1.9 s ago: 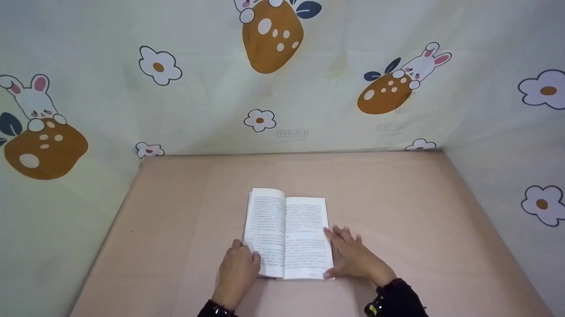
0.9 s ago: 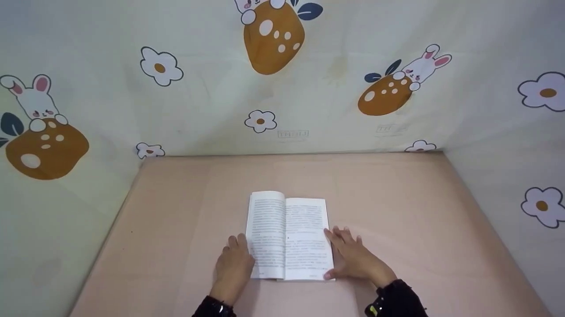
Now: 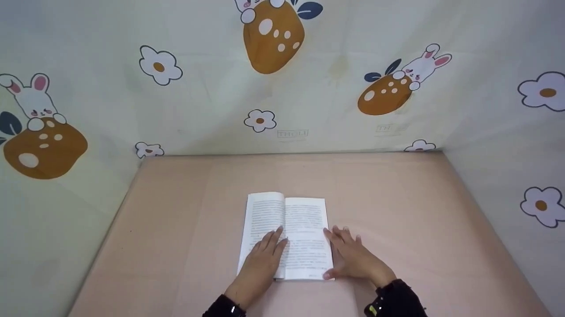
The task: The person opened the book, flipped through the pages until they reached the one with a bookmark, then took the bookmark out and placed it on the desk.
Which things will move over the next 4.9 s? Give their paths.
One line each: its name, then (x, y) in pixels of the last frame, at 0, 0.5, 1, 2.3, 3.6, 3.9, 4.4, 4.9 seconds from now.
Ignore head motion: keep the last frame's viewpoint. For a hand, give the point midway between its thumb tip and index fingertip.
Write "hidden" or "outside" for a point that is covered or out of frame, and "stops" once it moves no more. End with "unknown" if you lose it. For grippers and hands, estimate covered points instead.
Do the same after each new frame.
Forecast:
left hand: (273, 253) (278, 249) (298, 267) (303, 270) (304, 266) (300, 263) (298, 260) (293, 257)

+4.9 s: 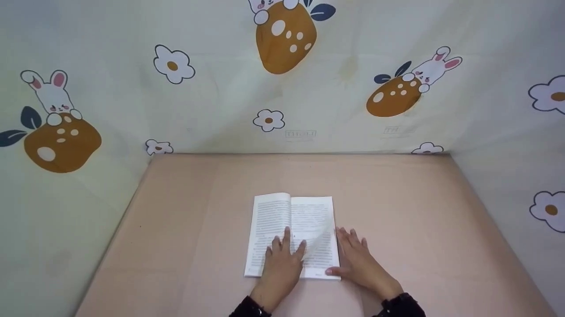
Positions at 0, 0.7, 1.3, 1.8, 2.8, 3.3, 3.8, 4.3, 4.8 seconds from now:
left hand: (299, 256) (272, 250) (264, 257) (259, 248) (292, 254) (309, 265) stops

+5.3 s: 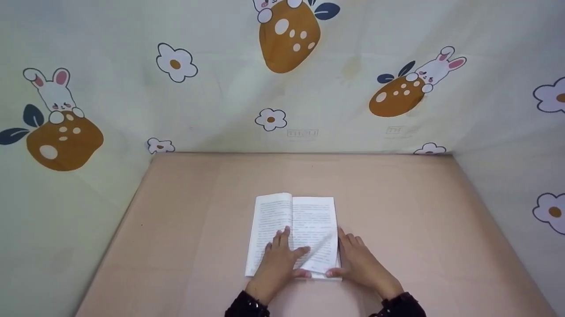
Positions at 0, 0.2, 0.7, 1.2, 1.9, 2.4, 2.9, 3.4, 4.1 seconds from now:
left hand: (306, 266) (304, 265) (294, 249) (285, 241) (262, 258) (253, 250) (265, 252) (284, 263) (290, 255)

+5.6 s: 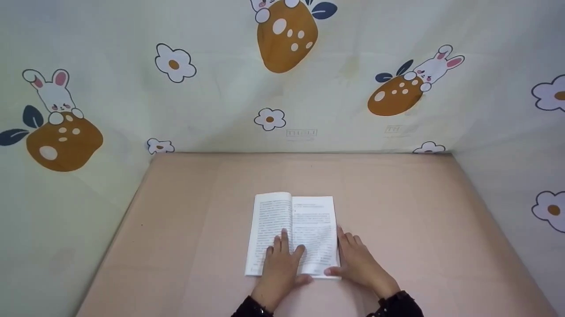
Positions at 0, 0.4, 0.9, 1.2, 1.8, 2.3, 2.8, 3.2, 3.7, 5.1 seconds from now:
left hand: (303, 267) (299, 260) (295, 255) (290, 248) (272, 252) (263, 250) (265, 254) (274, 252) (286, 243) (284, 244)
right hand: (327, 252) (327, 253) (324, 256) (324, 256) (324, 257) (323, 256) (324, 257) (324, 257) (324, 256) (302, 239)

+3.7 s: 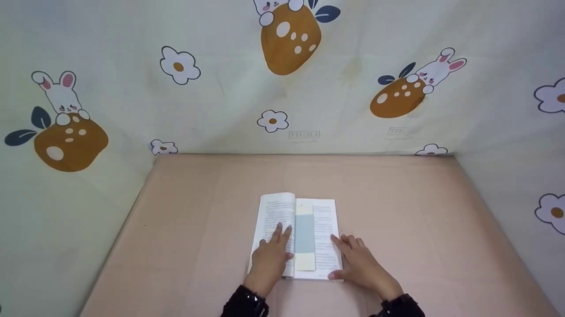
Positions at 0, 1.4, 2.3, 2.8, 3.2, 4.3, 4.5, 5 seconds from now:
blue and cream bookmark: (305, 236) (302, 235) (327, 236) (362, 233) stops
right hand: (326, 258) (304, 240) (334, 242) (368, 240) stops

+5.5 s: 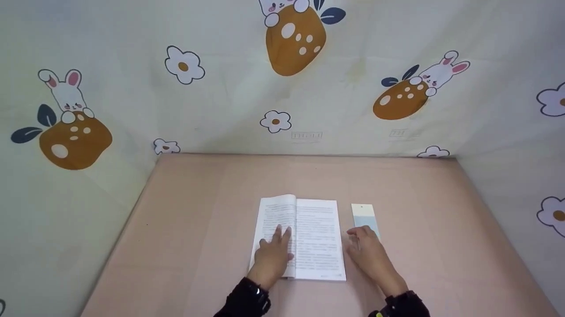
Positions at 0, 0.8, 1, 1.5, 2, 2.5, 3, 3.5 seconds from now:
paperback book: (297, 239) (296, 238) (298, 238) (309, 237) (314, 237) stops
left hand: (288, 244) (289, 244) (285, 241) (284, 230) (320, 250) (324, 262) (324, 264) (322, 268)
right hand: (343, 241) (327, 252) (327, 252) (326, 252) (327, 251) (328, 244) (336, 243) (332, 251)

